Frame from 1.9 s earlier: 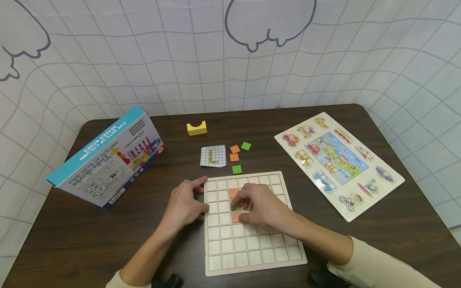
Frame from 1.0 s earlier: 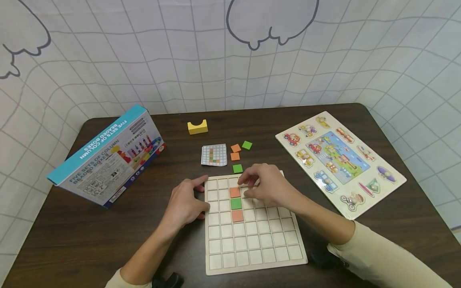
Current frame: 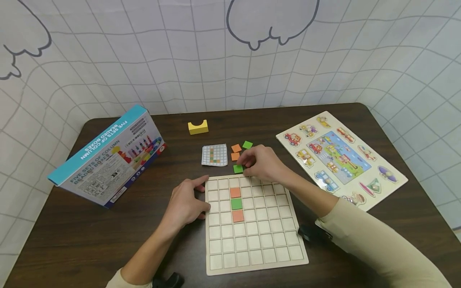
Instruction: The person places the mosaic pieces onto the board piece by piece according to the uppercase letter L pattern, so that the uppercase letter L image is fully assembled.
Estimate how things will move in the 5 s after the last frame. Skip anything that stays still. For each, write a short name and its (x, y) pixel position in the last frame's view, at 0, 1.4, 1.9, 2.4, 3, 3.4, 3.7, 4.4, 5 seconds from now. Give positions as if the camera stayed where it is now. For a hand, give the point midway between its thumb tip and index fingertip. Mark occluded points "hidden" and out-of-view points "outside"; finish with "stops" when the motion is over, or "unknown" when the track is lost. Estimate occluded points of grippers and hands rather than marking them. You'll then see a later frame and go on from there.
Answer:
green square mosaic tile: (238, 169) (237, 167) (236, 167) (237, 166) (238, 167) (240, 168) (241, 169) (240, 177) (240, 186)
right hand: (241, 169) (237, 167) (236, 167) (237, 167) (238, 168) (239, 168) (240, 169) (240, 177) (239, 185)

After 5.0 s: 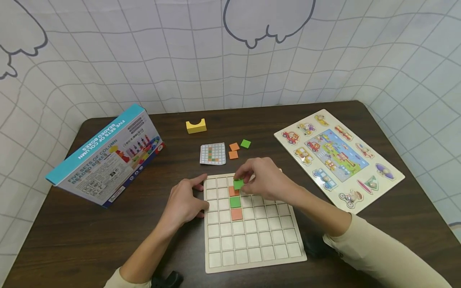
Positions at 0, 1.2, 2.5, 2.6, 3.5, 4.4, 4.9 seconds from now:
green square mosaic tile: (238, 184) (238, 204) (238, 227) stops
right hand: (238, 184) (238, 202) (238, 225) (238, 225) (238, 227) (237, 223) (242, 201)

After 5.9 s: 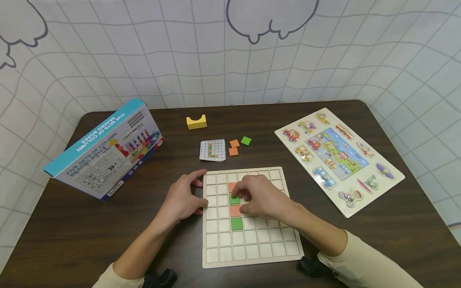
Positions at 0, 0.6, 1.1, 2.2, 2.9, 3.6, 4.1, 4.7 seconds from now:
orange square mosaic tile: (233, 151) (233, 151) (233, 151) (234, 155) (235, 157) (236, 161) (237, 166) (239, 178)
right hand: (237, 202) (238, 186) (241, 160) (233, 157) (233, 158) (236, 162) (236, 166) (238, 178)

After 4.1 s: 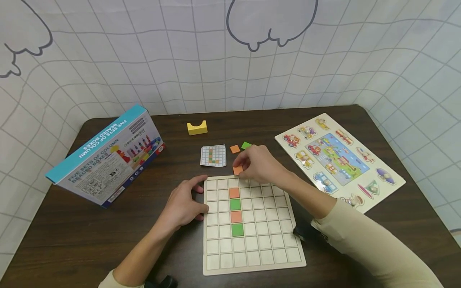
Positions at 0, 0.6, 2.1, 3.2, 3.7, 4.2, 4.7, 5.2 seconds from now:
orange square mosaic tile: (238, 170) (239, 182) (238, 215) (238, 237) (239, 242) stops
right hand: (237, 171) (238, 183) (238, 214) (240, 235) (240, 239) (240, 240) (239, 240) (239, 235)

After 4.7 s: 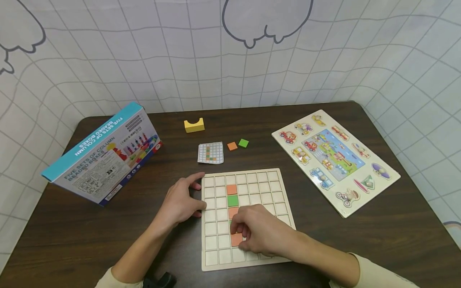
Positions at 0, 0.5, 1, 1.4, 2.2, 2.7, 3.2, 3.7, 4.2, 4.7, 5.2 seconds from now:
right hand: (237, 237) (237, 231) (240, 201) (241, 182) (247, 153) (243, 144) (241, 143) (240, 144) (240, 145) (241, 146) (241, 150)

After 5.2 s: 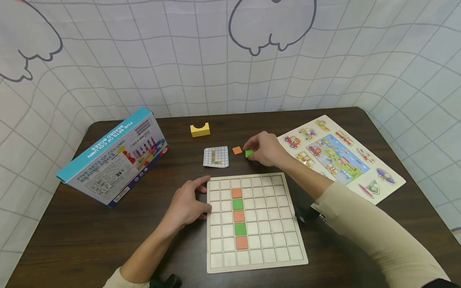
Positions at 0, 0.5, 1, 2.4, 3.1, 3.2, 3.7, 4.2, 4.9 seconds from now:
green square mosaic tile: (249, 153) (252, 157) (253, 162) (253, 190) (253, 210) (253, 211) (254, 222) (254, 232) (254, 239)
right hand: (246, 153) (247, 157) (249, 162) (249, 190) (249, 210) (249, 211) (250, 222) (251, 231) (251, 238)

